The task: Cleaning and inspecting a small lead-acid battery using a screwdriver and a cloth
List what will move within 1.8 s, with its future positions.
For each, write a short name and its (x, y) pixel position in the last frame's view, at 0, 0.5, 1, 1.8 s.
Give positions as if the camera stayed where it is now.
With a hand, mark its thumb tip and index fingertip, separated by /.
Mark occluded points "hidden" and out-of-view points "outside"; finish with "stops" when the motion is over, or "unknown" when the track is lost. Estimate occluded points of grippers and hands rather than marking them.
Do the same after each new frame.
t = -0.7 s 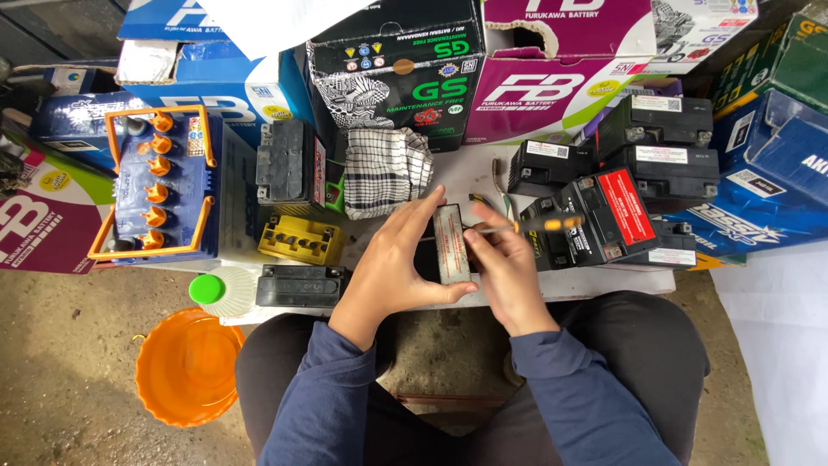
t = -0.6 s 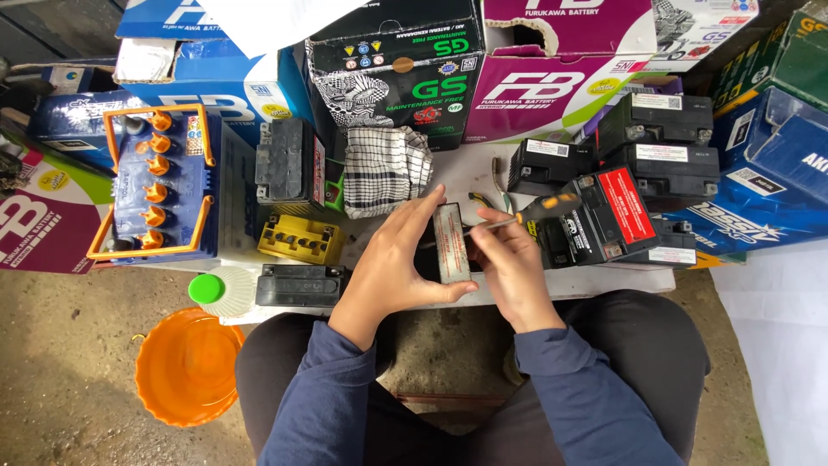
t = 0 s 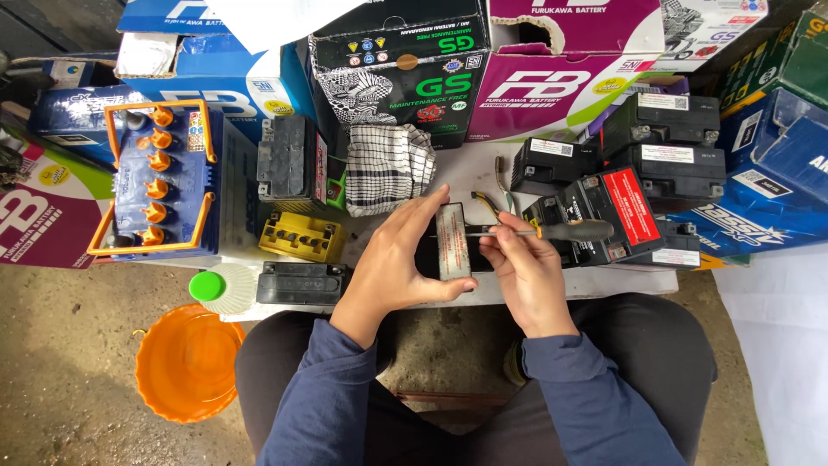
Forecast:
left hand: (472, 291)/(445, 187) (473, 292)/(446, 186) (473, 286)/(450, 190) (473, 280)/(460, 203)
right hand: (503, 233)/(501, 216) (507, 238)/(506, 225) (516, 223)/(515, 214) (492, 236)/(489, 224)

